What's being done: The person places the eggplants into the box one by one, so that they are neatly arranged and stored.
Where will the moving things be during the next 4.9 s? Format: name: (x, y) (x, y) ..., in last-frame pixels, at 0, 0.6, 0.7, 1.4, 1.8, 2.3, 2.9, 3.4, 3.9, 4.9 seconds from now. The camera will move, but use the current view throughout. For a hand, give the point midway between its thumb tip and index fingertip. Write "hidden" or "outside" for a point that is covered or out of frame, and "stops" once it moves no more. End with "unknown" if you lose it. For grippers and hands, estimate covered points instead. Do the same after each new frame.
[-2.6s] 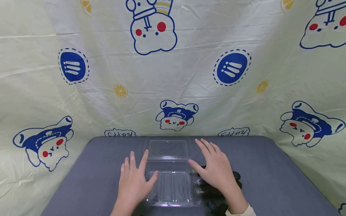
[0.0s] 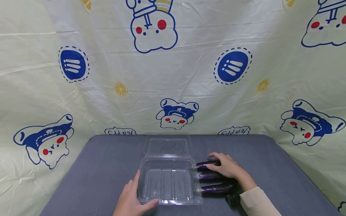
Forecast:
purple eggplant: (214, 164) (212, 162) (212, 161) (218, 156) (219, 148) (197, 149) (175, 163) (171, 169) (170, 171) (169, 172)
right hand: (212, 160) (211, 161) (212, 161) (219, 155) (219, 148) (197, 150) (178, 163) (174, 168) (175, 172) (177, 170)

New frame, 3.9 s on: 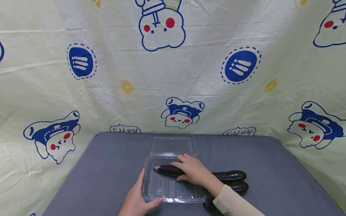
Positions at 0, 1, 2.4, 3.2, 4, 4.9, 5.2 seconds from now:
purple eggplant: (226, 176) (226, 176) (226, 176) (222, 173) (223, 170) (209, 158) (191, 162)
right hand: (180, 171) (181, 169) (223, 167) (221, 169) (220, 168) (209, 157) (194, 162)

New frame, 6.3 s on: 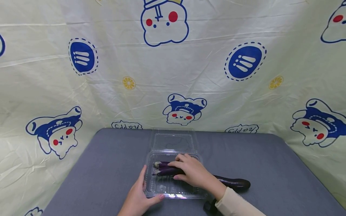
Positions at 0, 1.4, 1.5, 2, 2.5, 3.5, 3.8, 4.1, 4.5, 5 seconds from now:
purple eggplant: (174, 172) (174, 179) stops
purple eggplant: (229, 183) (229, 183) (229, 183) (229, 183) (229, 183) (226, 180) (228, 172) (225, 164) (211, 160) (184, 169)
right hand: (177, 170) (177, 177) (177, 177) (193, 167) (213, 172) (220, 177) (223, 168) (222, 161) (208, 157) (183, 166)

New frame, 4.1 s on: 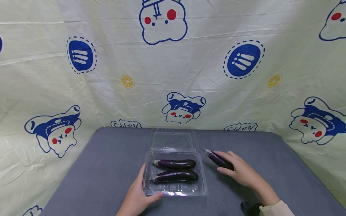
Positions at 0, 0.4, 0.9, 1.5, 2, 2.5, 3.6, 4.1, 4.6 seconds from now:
purple eggplant: (223, 162) (209, 157) (182, 166) (172, 177) (172, 180) (173, 183) (173, 185) stops
right hand: (220, 159) (207, 155) (182, 165) (173, 177) (172, 181) (171, 183) (171, 183) (181, 181) (193, 176)

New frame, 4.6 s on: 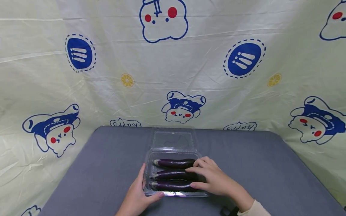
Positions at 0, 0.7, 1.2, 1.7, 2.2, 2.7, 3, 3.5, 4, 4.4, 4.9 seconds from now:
left hand: (160, 175) (158, 171) (156, 159) (156, 147) (158, 142) (158, 140) (157, 143) (156, 145) (155, 146) (156, 156) (156, 164)
right hand: (193, 175) (205, 150) (204, 145) (201, 143) (202, 138) (202, 136) (203, 138) (203, 141) (204, 144) (206, 149) (212, 159)

